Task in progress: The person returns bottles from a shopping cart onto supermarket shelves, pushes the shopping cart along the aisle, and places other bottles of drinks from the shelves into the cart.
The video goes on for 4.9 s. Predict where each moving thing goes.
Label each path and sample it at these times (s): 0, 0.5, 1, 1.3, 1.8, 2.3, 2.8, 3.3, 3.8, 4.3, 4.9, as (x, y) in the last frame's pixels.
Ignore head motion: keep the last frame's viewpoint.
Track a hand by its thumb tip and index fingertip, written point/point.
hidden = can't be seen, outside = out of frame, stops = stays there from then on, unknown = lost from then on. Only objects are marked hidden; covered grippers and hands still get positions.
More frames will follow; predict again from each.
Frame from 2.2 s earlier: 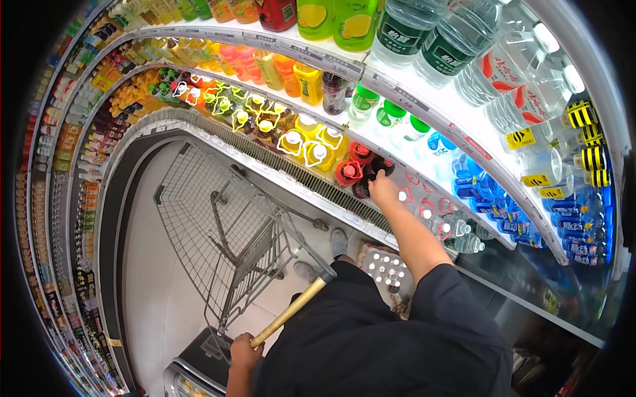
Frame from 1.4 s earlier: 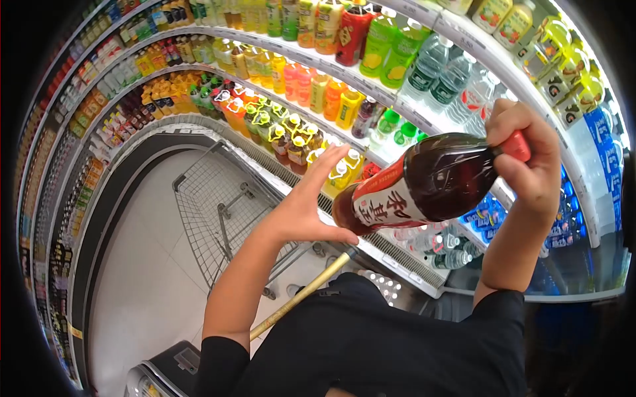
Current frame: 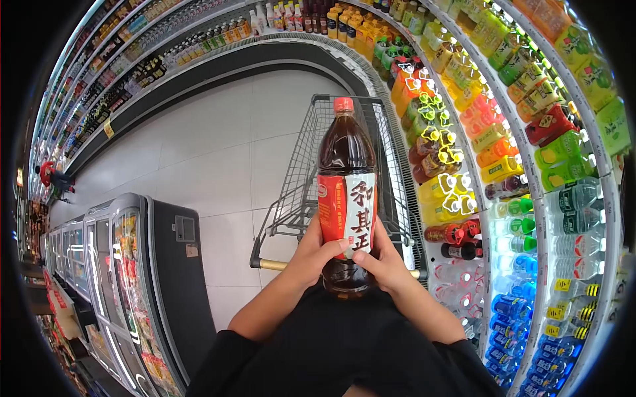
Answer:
large dark herbal tea bottle with red cap: (347, 197) (359, 195) (364, 200) (369, 199) (359, 197) (350, 201) (358, 196) (341, 197) (338, 195) (334, 199) (341, 194)
left hand: (345, 240)/(342, 204) (352, 242)/(354, 203) (367, 250)/(360, 210) (373, 237)/(356, 187) (355, 224)/(355, 190) (340, 227)/(341, 191) (352, 233)/(344, 188) (339, 232)/(345, 192) (329, 220)/(332, 186) (330, 219)/(336, 188) (353, 230)/(339, 185)
right hand: (351, 254)/(360, 205) (362, 261)/(365, 216) (363, 269)/(367, 224) (360, 262)/(386, 213) (369, 255)/(387, 208) (355, 259)/(372, 206) (349, 260)/(390, 207) (367, 249)/(382, 205) (348, 260)/(369, 203) (340, 265)/(365, 210) (338, 261)/(377, 213)

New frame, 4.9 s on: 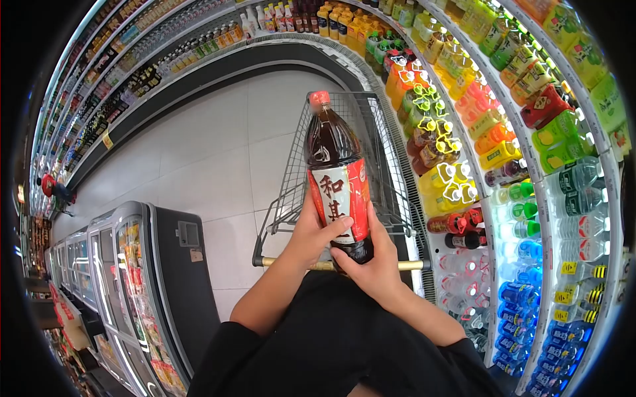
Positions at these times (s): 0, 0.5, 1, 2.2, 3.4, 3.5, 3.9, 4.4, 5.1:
large dark herbal tea bottle with red cap: (336, 184) (329, 186) (315, 192) (306, 194) (292, 200) (291, 199) (292, 195) (304, 190) (301, 191)
left hand: (350, 219)/(333, 175) (314, 200)/(339, 186) (298, 213)/(340, 186) (283, 218)/(335, 189) (250, 209)/(333, 180) (249, 207)/(332, 179) (249, 213)/(329, 177) (279, 196)/(325, 180) (277, 194)/(320, 179)
right hand: (336, 252)/(373, 201) (329, 266)/(359, 206) (327, 285)/(358, 216) (317, 294)/(351, 220) (308, 295)/(326, 231) (308, 296)/(326, 231) (309, 294)/(330, 226) (325, 281)/(346, 208) (323, 281)/(344, 209)

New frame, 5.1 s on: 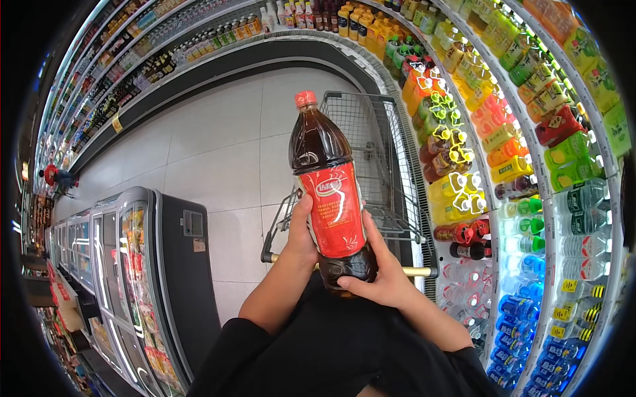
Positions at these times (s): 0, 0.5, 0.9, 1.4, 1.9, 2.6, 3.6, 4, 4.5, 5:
large dark herbal tea bottle with red cap: (328, 192) (332, 185) (384, 125) (374, 192) (383, 212) (372, 213) (351, 131) stops
wire shopping cart with yellow handle: (353, 180) (353, 180) (353, 180) (353, 180) (353, 180) (353, 180) (353, 180) (363, 176) (363, 158) (360, 139)
left hand: (302, 193)/(343, 180) (321, 194)/(351, 177) (436, 181)/(408, 124) (399, 197)/(389, 166) (388, 197)/(386, 175) (382, 195)/(385, 175) (368, 202)/(367, 185) (334, 267)/(341, 223) (333, 234)/(337, 197) (330, 210)/(331, 185)
right hand: (340, 282)/(366, 213) (357, 273)/(380, 207) (440, 176)/(453, 95) (395, 194)/(399, 160) (385, 188)/(388, 174) (381, 187)/(386, 175) (430, 218)/(431, 207) (423, 250)/(428, 234) (426, 222)/(426, 214) (423, 189)/(423, 184)

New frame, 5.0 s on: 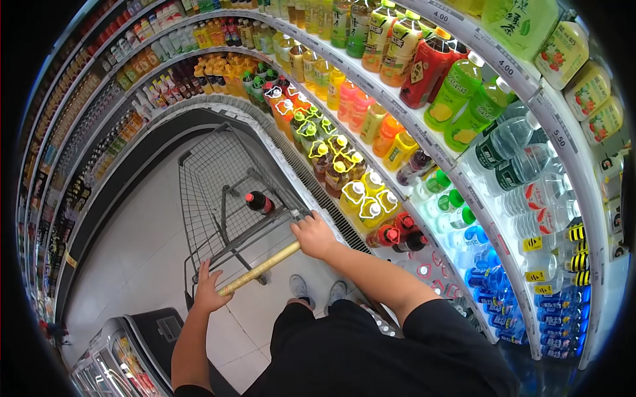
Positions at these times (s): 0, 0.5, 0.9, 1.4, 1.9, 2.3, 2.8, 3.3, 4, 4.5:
wire shopping cart with yellow handle: (238, 205) (228, 192) (221, 182) (216, 180) (216, 177) (217, 176) (217, 175) (210, 177) stops
pale green drink bottle with white cap: (374, 123) (374, 123) (374, 123) (374, 123) (374, 123) (374, 123) (365, 120) (281, 135) (219, 175) (211, 165)
left hand: (231, 294)/(221, 273) (218, 272)/(211, 256) (207, 255)/(201, 240) (204, 251)/(199, 236) (208, 250)/(197, 233) (208, 244)/(198, 229) (206, 239)/(198, 227) (212, 206)/(206, 186) (211, 167)/(228, 167) (190, 156)/(209, 146)
right hand: (300, 236)/(299, 231) (286, 212)/(287, 209) (268, 197)/(273, 194) (259, 196)/(269, 188) (263, 189)/(265, 160) (372, 104)/(386, 108) (370, 109)/(384, 109) (281, 133)/(292, 121) (217, 147)/(228, 137) (209, 159)/(222, 140)

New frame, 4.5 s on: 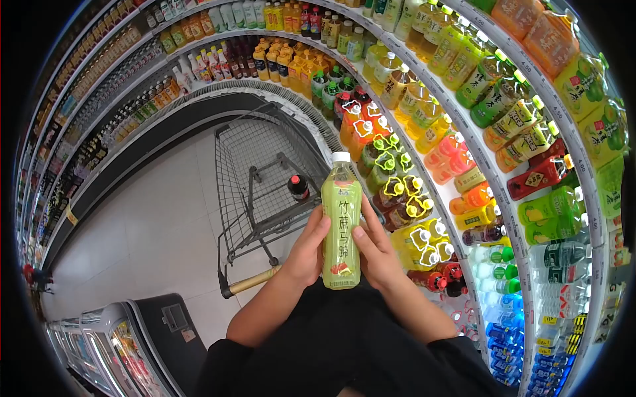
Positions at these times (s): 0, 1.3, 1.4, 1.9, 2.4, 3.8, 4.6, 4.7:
pale green drink bottle with white cap: (341, 223) (340, 213) (339, 211) (349, 207) (349, 210) (344, 221) (346, 220) (349, 219)
left hand: (325, 215)/(342, 199) (349, 228)/(334, 192) (349, 227)/(334, 190) (345, 209)/(346, 187) (339, 206)/(345, 187) (334, 220)/(342, 199) stops
right hand: (355, 227)/(359, 196) (360, 213)/(352, 181) (362, 211)/(353, 179) (367, 208)/(359, 179) (369, 217)/(362, 182) unknown

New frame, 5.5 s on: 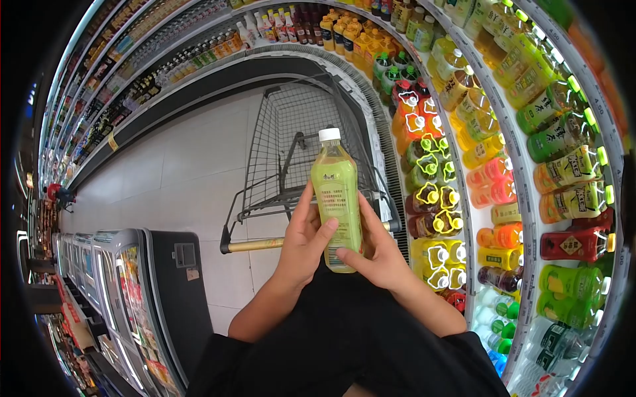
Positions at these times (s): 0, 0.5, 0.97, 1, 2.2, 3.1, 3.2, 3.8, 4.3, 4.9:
pale green drink bottle with white cap: (337, 201) (343, 201) (349, 199) (349, 199) (341, 195) (341, 198) (341, 199) (341, 201) (343, 202) (339, 206)
left hand: (335, 220)/(313, 179) (342, 227)/(320, 180) (346, 224)/(325, 178) (346, 224)/(326, 178) (330, 216)/(326, 187) (346, 230)/(325, 182) (346, 230)/(326, 183) (339, 222)/(329, 187) (341, 221)/(332, 188) (336, 224)/(327, 191)
right hand: (337, 254)/(358, 192) (346, 248)/(357, 195) (348, 246)/(362, 195) (348, 246)/(363, 195) (335, 255)/(363, 196) (352, 248)/(358, 194) unknown

